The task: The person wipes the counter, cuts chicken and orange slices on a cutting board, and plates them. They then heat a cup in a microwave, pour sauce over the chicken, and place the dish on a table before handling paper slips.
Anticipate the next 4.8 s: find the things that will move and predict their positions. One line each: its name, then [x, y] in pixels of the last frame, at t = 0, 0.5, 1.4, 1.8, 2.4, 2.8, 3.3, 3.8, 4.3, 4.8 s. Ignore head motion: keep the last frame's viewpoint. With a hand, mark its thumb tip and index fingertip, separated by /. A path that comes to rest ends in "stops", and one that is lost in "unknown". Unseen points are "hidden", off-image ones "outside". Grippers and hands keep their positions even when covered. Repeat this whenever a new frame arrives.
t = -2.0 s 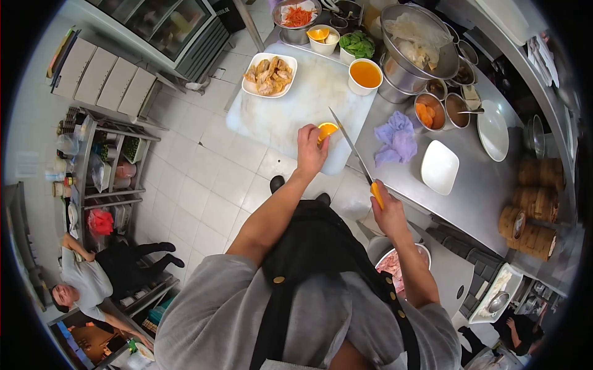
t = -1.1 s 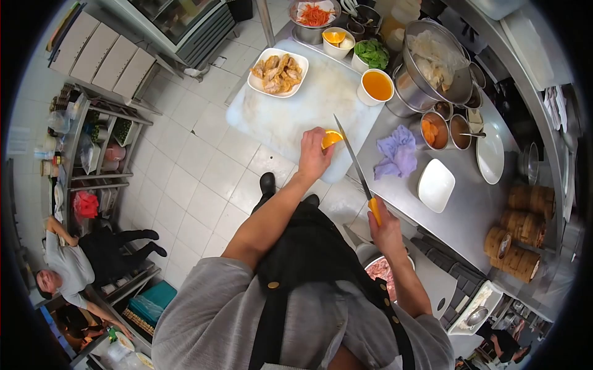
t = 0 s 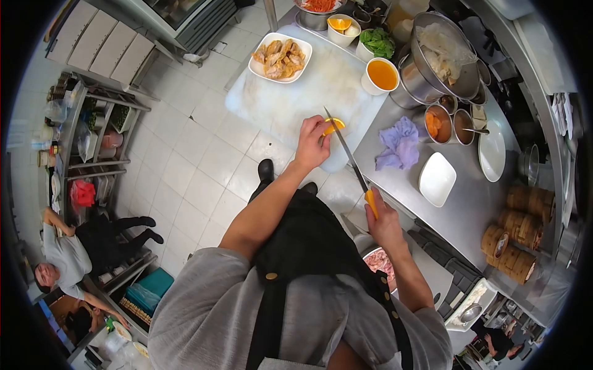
knife with orange handle: [354, 165] [353, 164] [360, 148] [366, 112] stops
orange slices: [331, 127] [330, 126] [328, 125] [328, 121] [291, 74] [283, 45] [279, 49] stops
orange piece: hidden hidden hidden hidden hidden hidden [340, 121] [342, 128] [340, 64] [332, 55]
orange piece: hidden hidden [330, 123] [330, 123] [330, 123] [330, 123] [330, 123] [330, 123] [330, 123] [318, 128]
left hand: [327, 134]/[330, 122] [328, 133]/[330, 120] [326, 126]/[327, 110] [325, 124]/[329, 112] [293, 76]/[293, 70] [281, 46]/[285, 40] [304, 100]/[308, 94] [299, 81]/[296, 77] [273, 53]/[265, 47] [280, 85]/[278, 76]
right hand: [368, 204]/[376, 185] [367, 205]/[375, 185] [372, 189]/[380, 169] [354, 136]/[364, 120] [341, 122]/[348, 120] [292, 55]/[300, 56] [346, 118]/[350, 114] [343, 128]/[348, 124] [338, 63]/[344, 63] [324, 132]/[318, 119]

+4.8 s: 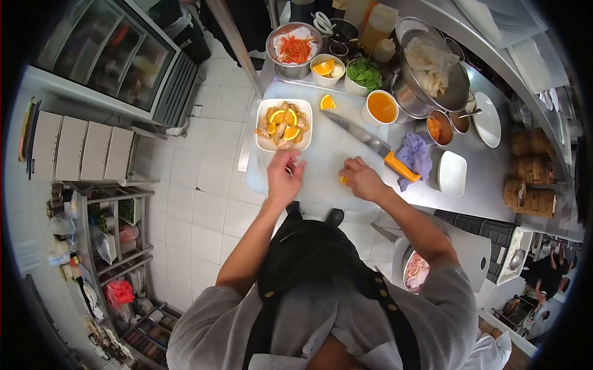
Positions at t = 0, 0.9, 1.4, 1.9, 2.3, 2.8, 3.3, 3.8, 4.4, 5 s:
knife with orange handle: [376, 146] [376, 146] [369, 147] [375, 168] [351, 222] [350, 152] stops
purple cloth: [414, 156] [414, 152] [319, 198] [315, 224] [280, 191] [322, 206] [407, 161] [446, 218] [403, 215] [401, 184]
orange piece: [344, 179] [338, 112] stops
left hand: [301, 160]/[296, 152] [339, 211]/[341, 203] [320, 191]/[322, 183] [316, 225]/[327, 213] [278, 188]/[278, 186] [310, 214]/[310, 197] [256, 162]/[247, 148] [422, 195]/[423, 186] [421, 217]/[419, 204] [414, 184]/[410, 173]
right hand: [351, 182]/[342, 173] [418, 153]/[422, 146] [391, 180]/[394, 170] [401, 205]/[401, 195] [381, 247]/[382, 233] [338, 217]/[347, 195] [402, 168]/[413, 162] [457, 215]/[455, 213] [442, 229]/[440, 226] [444, 180]/[443, 184]

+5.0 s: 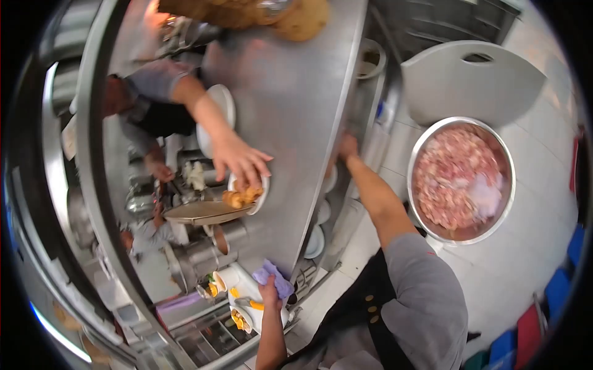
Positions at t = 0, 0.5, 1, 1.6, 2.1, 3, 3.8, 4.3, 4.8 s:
purple cloth: [274, 279] [279, 273] [345, 168] [345, 296] [290, 292] [255, 281] [260, 261] stops
white square bowl for fried food: [248, 192] [248, 192] [248, 192] [248, 192] [248, 192] [248, 192] [254, 171] [252, 157] [353, 353]
empty white square bowl: hidden hidden hidden [310, 252] [245, 277] [249, 267] [246, 272] stops
left hand: [271, 271]/[266, 266] [281, 267]/[269, 267] [334, 188]/[327, 159] [331, 300]/[336, 286] [268, 280]/[280, 275] [257, 286]/[259, 281] [269, 333]/[272, 328] [318, 348]/[320, 344] unknown
right hand: [331, 137]/[341, 131] [327, 136]/[331, 126] [336, 135]/[342, 122] [342, 249]/[337, 222] [291, 224]/[291, 225] [256, 281]/[245, 278] [253, 174]/[254, 168] [250, 157]/[252, 150] unknown

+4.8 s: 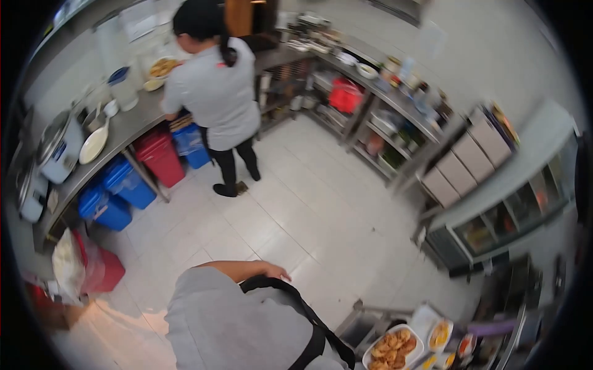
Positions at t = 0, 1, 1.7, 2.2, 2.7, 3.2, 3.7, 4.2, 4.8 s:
white square bowl for fried food: [311, 358] [266, 66] hidden hidden hidden hidden hidden hidden hidden

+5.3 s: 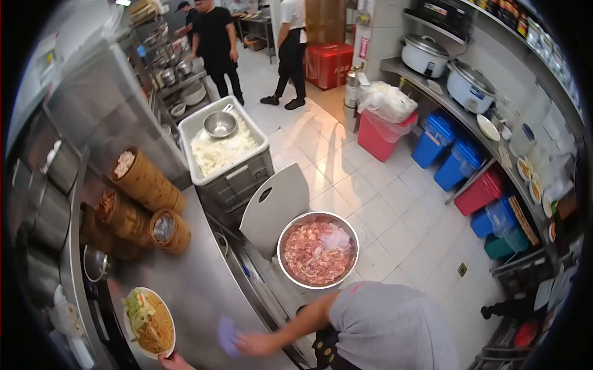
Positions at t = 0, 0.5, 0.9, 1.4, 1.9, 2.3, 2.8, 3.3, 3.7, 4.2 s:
purple cloth: [229, 336] outside outside outside outside outside outside outside outside hidden
white oval plate: [149, 323] [204, 341] [379, 274] [525, 225] [541, 222] stops
left hand: [164, 353]/[158, 342] outside/[203, 361] [355, 326]/[350, 306] [519, 223]/[518, 218] [534, 219]/[534, 217] [536, 219]/[535, 217] [539, 217]/[538, 217] [530, 211]/[527, 211] [490, 173]/[483, 171] [437, 136]/[431, 136]
right hand: [249, 352]/[237, 345] [304, 362]/[287, 352] [452, 285]/[446, 278] [498, 290]/[497, 286] [535, 256]/[534, 255] [543, 238]/[542, 236] [544, 234]/[542, 233] [541, 231]/[538, 227] [501, 202]/[497, 201] [483, 118]/[476, 115]

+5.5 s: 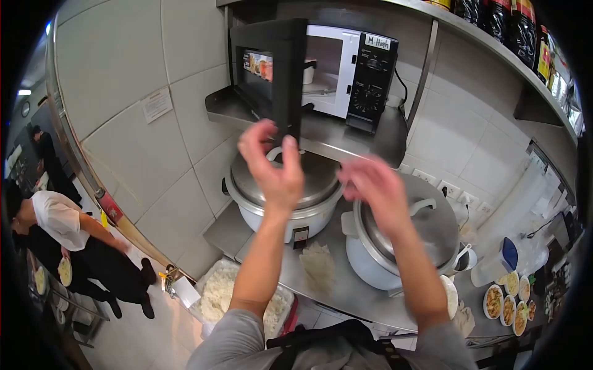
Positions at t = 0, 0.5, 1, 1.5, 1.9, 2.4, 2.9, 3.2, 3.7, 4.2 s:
black microwave door: [269, 76] [214, 86] [200, 88] [268, 72] [305, 76] [331, 92] hidden hidden hidden hidden
white cup of orange sauce: [309, 71] [294, 68] [279, 67] [378, 210] [460, 348] outside hidden hidden hidden hidden
left hand: [296, 134]/[277, 117] [228, 126]/[209, 106] [204, 129]/[189, 107] [307, 125]/[297, 83] [368, 122]/[367, 96] outside unknown
right hand: [353, 174]/[349, 159] [309, 56]/[314, 59] [301, 57]/[300, 60] [419, 191]/[409, 200] [477, 339]/[470, 347] outside unknown

